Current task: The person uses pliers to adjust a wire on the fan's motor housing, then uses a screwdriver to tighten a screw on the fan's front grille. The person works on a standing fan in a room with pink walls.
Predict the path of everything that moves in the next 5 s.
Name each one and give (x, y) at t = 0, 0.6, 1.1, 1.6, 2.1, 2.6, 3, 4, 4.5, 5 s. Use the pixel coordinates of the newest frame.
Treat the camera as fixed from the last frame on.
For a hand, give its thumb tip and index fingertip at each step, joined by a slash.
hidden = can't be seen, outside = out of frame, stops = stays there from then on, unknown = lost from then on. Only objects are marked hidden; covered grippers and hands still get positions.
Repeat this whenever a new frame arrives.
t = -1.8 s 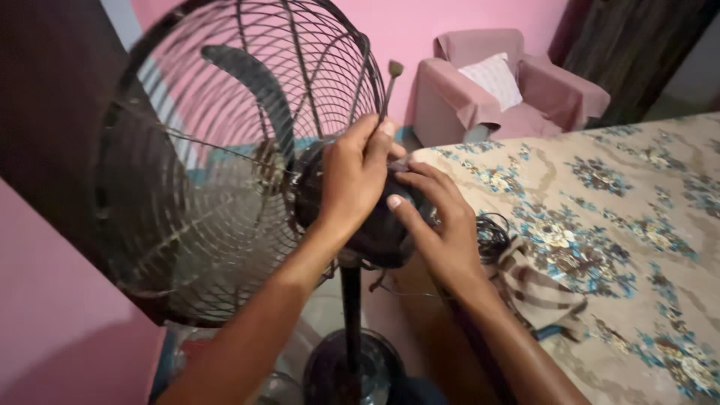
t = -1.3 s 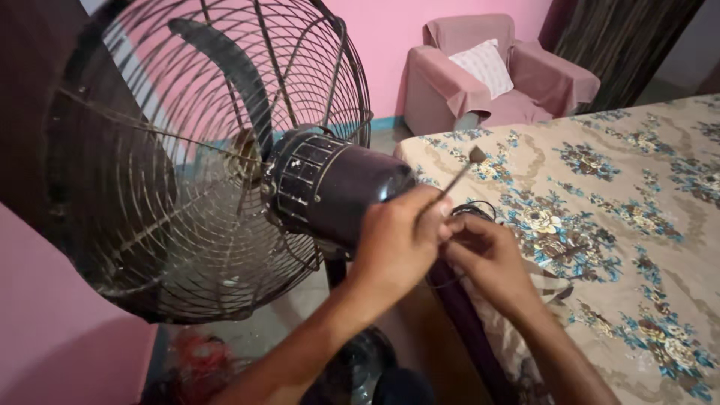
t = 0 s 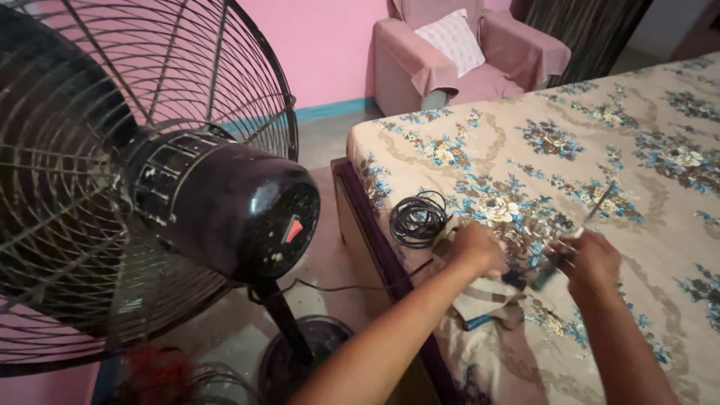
long screwdriver with green handle and white band: (574, 237) (494, 243) (122, 318) outside outside outside outside outside outside outside
black pedestal fan: (152, 180) (152, 180) (152, 180) (168, 210) (187, 200) (182, 201) (178, 201) (175, 200) stops
left hand: (506, 254)/(500, 254) (458, 347)/(453, 320) outside/(29, 388) outside outside outside outside outside outside outside
right hand: (578, 241)/(571, 234) (481, 264)/(480, 239) (183, 272)/(218, 208) (123, 262)/(137, 148) (132, 254)/(173, 134) (128, 254)/(172, 135) (117, 253)/(172, 137) (108, 261)/(161, 149) (110, 267)/(177, 137) (108, 274)/(170, 139)

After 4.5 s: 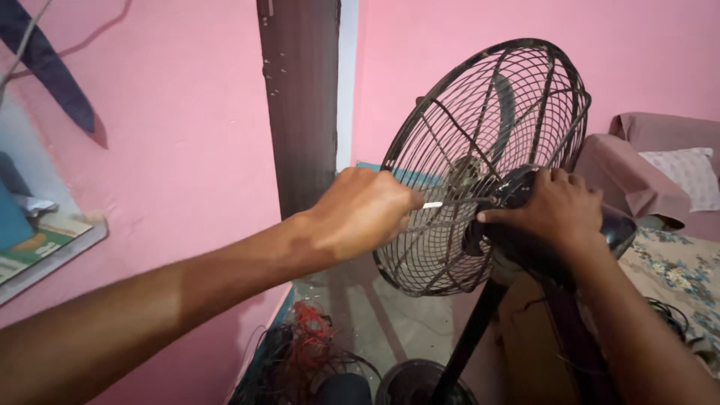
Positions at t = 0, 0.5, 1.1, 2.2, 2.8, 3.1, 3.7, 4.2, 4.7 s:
long screwdriver with green handle and white band: (432, 205) (435, 202) (434, 192) (442, 185) (442, 186) (437, 185) (433, 190) (430, 195) (423, 200)
left hand: (398, 216)/(417, 205) (402, 208)/(424, 199) (412, 199)/(406, 196) (409, 184)/(400, 174) (428, 179)/(397, 188) (408, 192)/(395, 181) (399, 194)/(395, 180) (404, 211)/(389, 195) (401, 232)/(386, 222)

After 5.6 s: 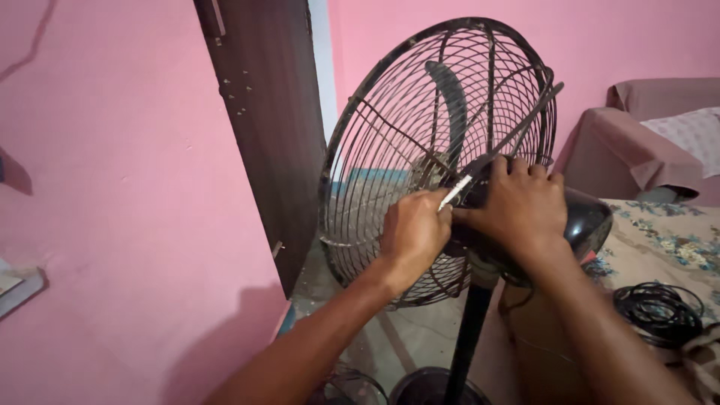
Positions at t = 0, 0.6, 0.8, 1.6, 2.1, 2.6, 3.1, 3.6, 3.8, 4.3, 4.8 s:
long screwdriver with green handle and white band: (475, 173) (497, 179) (497, 177) (491, 179) (490, 175) (493, 173) (498, 178) stops

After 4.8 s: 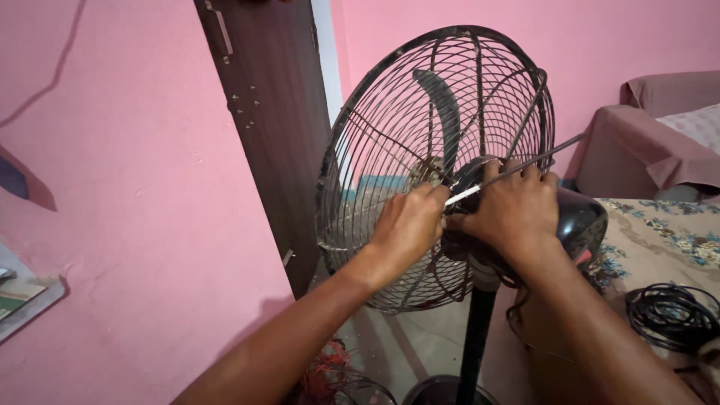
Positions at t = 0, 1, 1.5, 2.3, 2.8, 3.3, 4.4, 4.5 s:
long screwdriver with green handle and white band: (488, 182) (392, 199) (356, 226) (390, 220) (392, 224) (312, 145) (331, 164) (338, 171)
left hand: (434, 215)/(439, 202) (350, 213)/(355, 223) (318, 253)/(329, 239) (370, 254)/(368, 259) (384, 255)/(384, 267) (355, 202)/(283, 159) (358, 223)/(320, 183) (359, 226)/(319, 188)
right hand: (448, 225)/(498, 165) (440, 218)/(501, 160) (451, 202)/(502, 169) (450, 206)/(502, 164) (447, 209)/(488, 158) (440, 223)/(489, 158) (440, 229)/(491, 163) (440, 229)/(491, 161)

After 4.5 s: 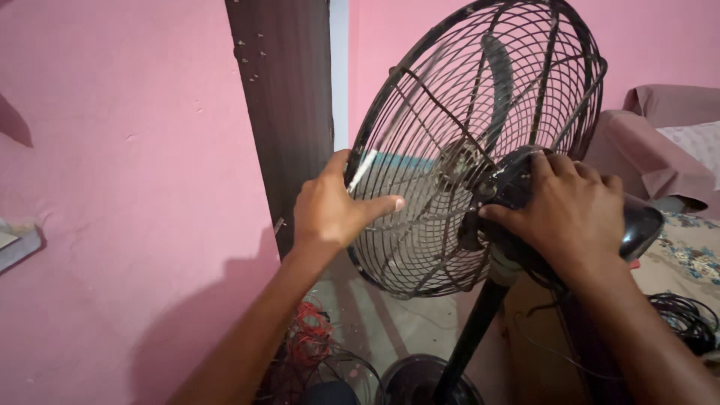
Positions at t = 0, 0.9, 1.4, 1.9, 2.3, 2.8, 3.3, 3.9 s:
long screwdriver with green handle and white band: (380, 143) (392, 156) (395, 163) (384, 160) (432, 175) (489, 225) (488, 282) (485, 335)
left hand: (400, 206)/(353, 160) (407, 208)/(348, 156) (408, 211)/(346, 152) (399, 207)/(332, 143) (424, 215)/(411, 227) (451, 281)/(467, 273) (457, 333)/(470, 306) (441, 382)/(433, 363)
right hand: (481, 218)/(545, 149) (485, 221)/(549, 149) (481, 209)/(547, 151) (483, 214)/(548, 150) (490, 203)/(532, 156) (462, 248)/(442, 237) (455, 307)/(446, 297) (453, 355)/(450, 348)

